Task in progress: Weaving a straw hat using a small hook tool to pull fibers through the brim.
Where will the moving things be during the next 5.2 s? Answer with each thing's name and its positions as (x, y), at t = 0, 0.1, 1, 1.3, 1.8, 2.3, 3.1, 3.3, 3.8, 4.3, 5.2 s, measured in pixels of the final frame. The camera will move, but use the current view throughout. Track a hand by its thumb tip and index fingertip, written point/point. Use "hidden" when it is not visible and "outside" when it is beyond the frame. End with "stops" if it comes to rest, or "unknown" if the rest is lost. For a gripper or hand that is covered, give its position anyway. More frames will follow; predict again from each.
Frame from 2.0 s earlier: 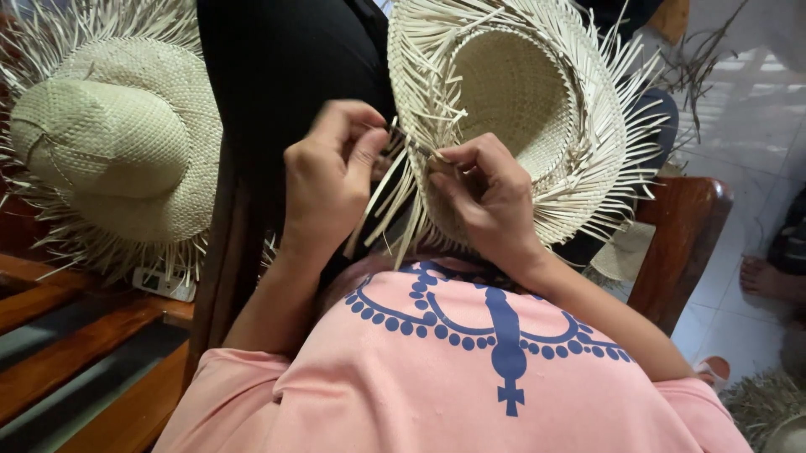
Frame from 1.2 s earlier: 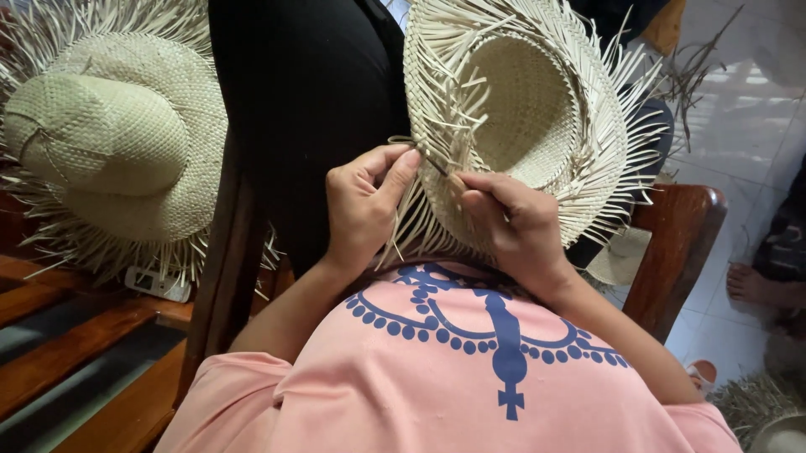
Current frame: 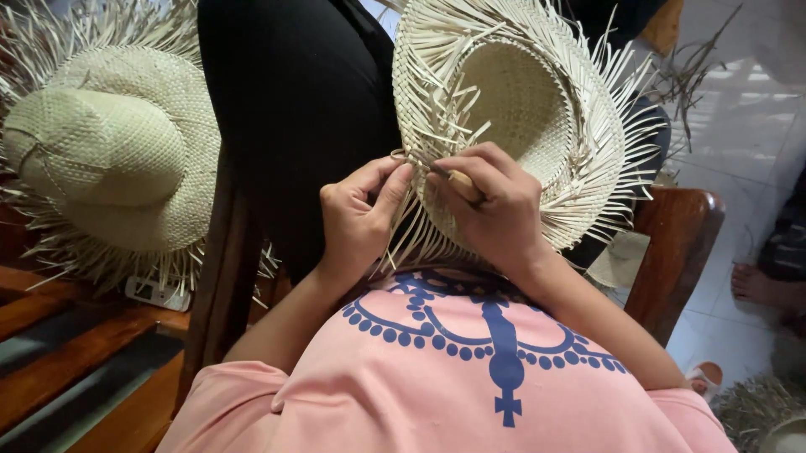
straw hat with partly woven brim: (510, 126) (508, 124) (509, 126) (511, 128) (513, 128) (511, 130) (502, 120) (516, 161) (501, 164) (483, 156) (508, 159)
wooden-handled hook tool: (458, 184) (456, 183) (467, 200) (475, 191) (509, 84) (484, 90) (517, 155) (528, 191) (482, 240) (504, 175) (460, 164)
left hand: (411, 164)/(419, 163) (409, 165)/(418, 164) (409, 165)/(417, 155) (404, 162)/(415, 155) (418, 172)/(418, 158) (419, 176)/(417, 162) (395, 122)/(404, 125) (420, 118)/(420, 127) (396, 167)/(400, 188) (379, 153)/(398, 123) (392, 146)/(410, 140)
right hand: (432, 173)/(434, 163) (434, 171)/(434, 165) (454, 191)/(458, 186) (454, 182)/(455, 183) (467, 106)/(467, 102) (445, 126)/(449, 120) (514, 176)/(529, 184) (498, 196)/(495, 212) (458, 235)/(460, 230) (481, 178)/(486, 166) (417, 167)/(429, 176)

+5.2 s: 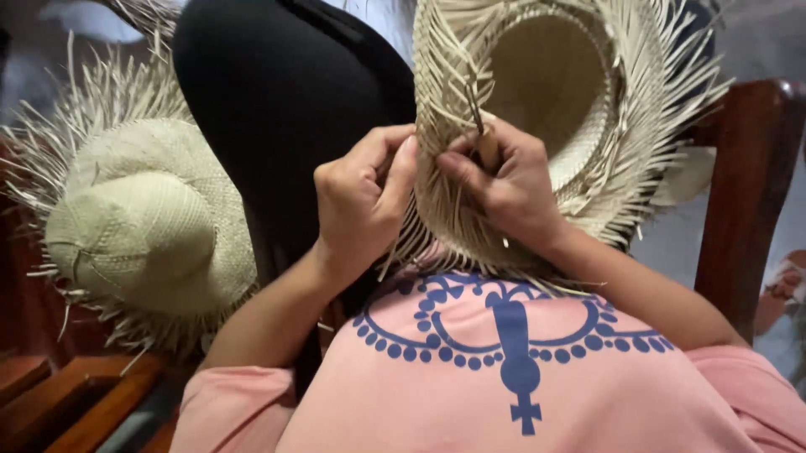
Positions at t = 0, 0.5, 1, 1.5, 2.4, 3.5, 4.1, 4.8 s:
straw hat with partly woven brim: (539, 116) (547, 115) (546, 113) (538, 109) (529, 106) (530, 107) (532, 106) (549, 101)
wooden-handled hook tool: (484, 136) (493, 143) (483, 171) (467, 170) (454, 162) (450, 162) (448, 164) (456, 164)
left hand: (411, 143)/(428, 130) (425, 151)/(438, 156) (423, 159)/(426, 165) (423, 154)/(426, 160) (425, 159)/(428, 165) (408, 145)/(421, 157) (408, 157)/(412, 181) (401, 152)/(424, 160)
right hand: (439, 153)/(454, 158) (451, 155)/(458, 157) (503, 198)/(486, 167) (491, 193)/(470, 165) (481, 190)/(464, 166) (470, 186)/(459, 159) (464, 181)/(453, 161) (473, 181)/(465, 165)

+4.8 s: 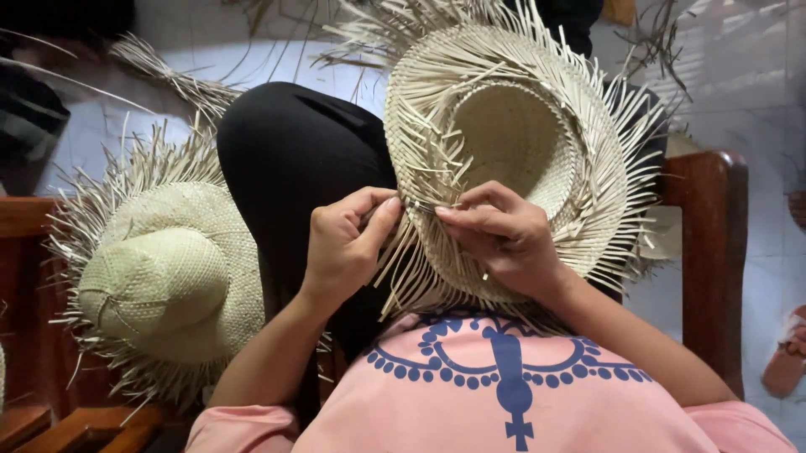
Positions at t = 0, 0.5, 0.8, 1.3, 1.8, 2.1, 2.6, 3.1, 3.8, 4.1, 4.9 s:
left hand: (390, 203)/(409, 209) (402, 208)/(415, 210) (364, 190)/(392, 185) (385, 186)/(412, 192) (402, 194)/(405, 192) (394, 190)/(392, 194) (379, 181)/(386, 187) (393, 194)/(385, 180) (391, 201)/(391, 174) (394, 201)/(388, 197) (391, 188)/(412, 190)
right hand: (451, 226)/(442, 212) (450, 229)/(442, 219) (447, 216)/(438, 198) (450, 221)/(441, 202) (439, 224)/(439, 199) stops

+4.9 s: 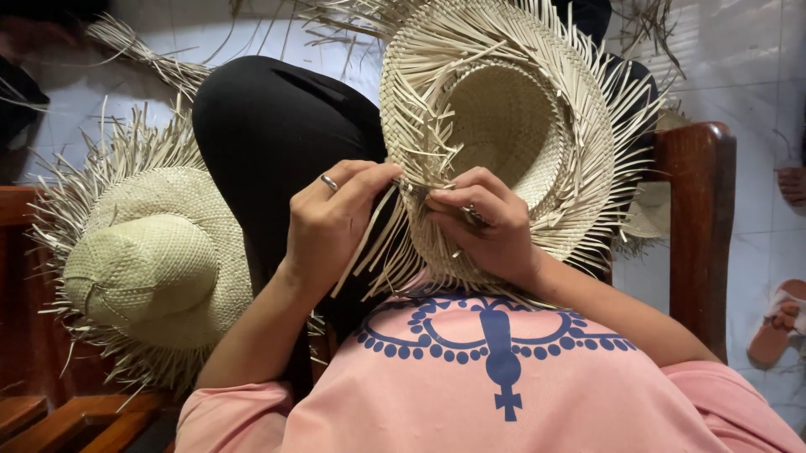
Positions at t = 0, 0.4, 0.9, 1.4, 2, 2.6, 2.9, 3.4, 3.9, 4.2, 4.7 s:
straw hat with partly woven brim: (497, 138) (497, 138) (497, 137) (498, 136) (501, 140) (499, 138) (494, 147) (476, 149) stops
wooden-handled hook tool: (436, 201) (436, 201) (441, 207) (467, 221) (478, 227) (496, 208) (462, 194) (457, 193) (431, 204) stops
left hand: (381, 169)/(403, 171) (367, 176)/(358, 184) (392, 196)/(370, 165) (390, 194)/(372, 167) (389, 181)/(372, 155) (396, 188)/(381, 167) (390, 198)/(380, 163) (399, 200)/(380, 155) (401, 199)/(380, 154) (400, 197)/(379, 152) (401, 197)/(378, 160)
right hand: (428, 211)/(433, 191) (432, 206)/(435, 193) (445, 223)/(435, 204) (478, 233)/(471, 218) (481, 240)/(474, 215) (455, 223)/(465, 226) (424, 201)/(431, 203) (468, 203)/(440, 175) (457, 228)/(436, 207) stops

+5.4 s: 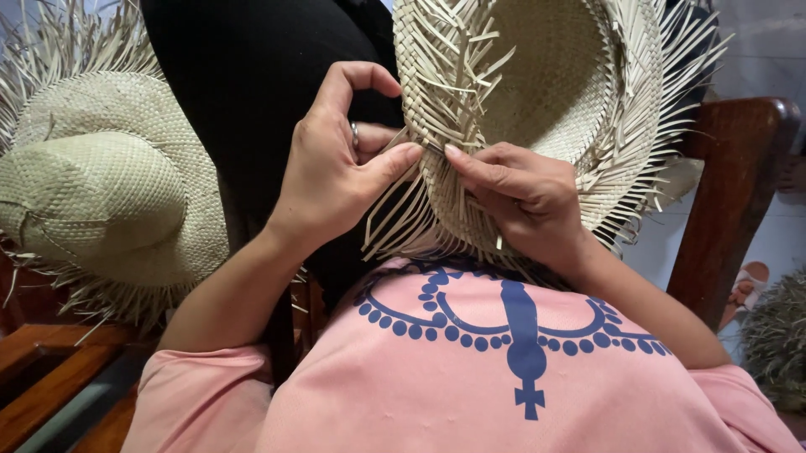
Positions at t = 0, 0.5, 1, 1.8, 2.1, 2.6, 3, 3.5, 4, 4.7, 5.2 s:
straw hat with partly woven brim: (529, 101) (530, 102) (533, 99) (537, 94) (541, 95) (549, 95) stops
wooden-handled hook tool: (445, 154) (442, 149) (438, 154) (438, 136) (457, 155) (456, 158) (462, 152) (465, 154) (461, 155) stops
left hand: (424, 148)/(396, 97) (422, 149)/(398, 96) (410, 124)/(380, 88) (414, 143)/(384, 86) (419, 146)/(394, 90) (414, 142)/(429, 145) (398, 149)/(396, 145) (405, 139)/(403, 135) (401, 138)/(407, 135) (377, 103)/(402, 120) (427, 165)/(429, 182)
right hand: (467, 180)/(452, 154) (477, 175)/(454, 149) (457, 183)/(448, 155) (450, 164)/(439, 130) (459, 170)/(471, 151) (457, 175)/(468, 157) (464, 168)/(471, 151) (469, 170)/(472, 154) (466, 171)/(469, 155) (459, 175)/(474, 155) (460, 176)/(463, 153)

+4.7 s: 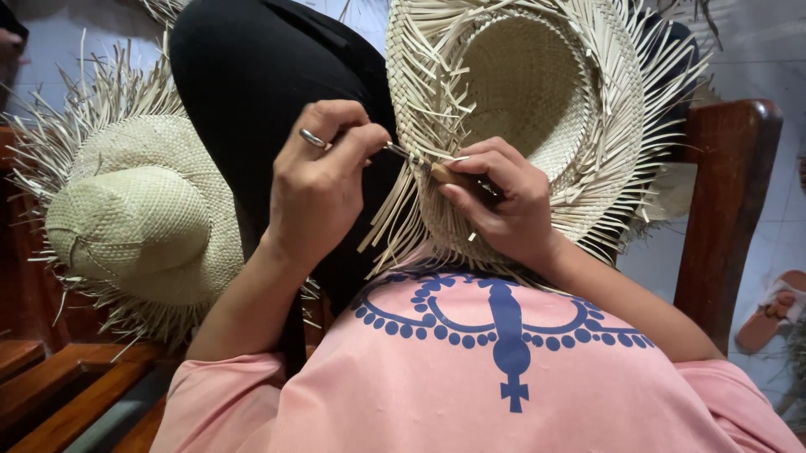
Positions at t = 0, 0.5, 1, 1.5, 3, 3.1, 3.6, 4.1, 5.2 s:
wooden-handled hook tool: (442, 174) (438, 172) (441, 170) (450, 174) (503, 214) (506, 215) (509, 213) (566, 182) (472, 181)
left hand: (359, 124)/(381, 138) (408, 177)/(413, 193) (413, 157)/(421, 160) (416, 152)/(424, 155) (402, 149)/(413, 141) (405, 144)/(417, 139) (401, 152)/(412, 147) (412, 162)/(421, 161) (418, 172)/(415, 186)
right hand: (440, 185)/(452, 167) (440, 186)/(442, 165) (467, 193)/(425, 160) (488, 201)/(449, 169) (530, 235)/(501, 209) (532, 235)/(503, 208) (523, 233)/(502, 201) (534, 192)/(526, 172) (486, 201)/(476, 175)

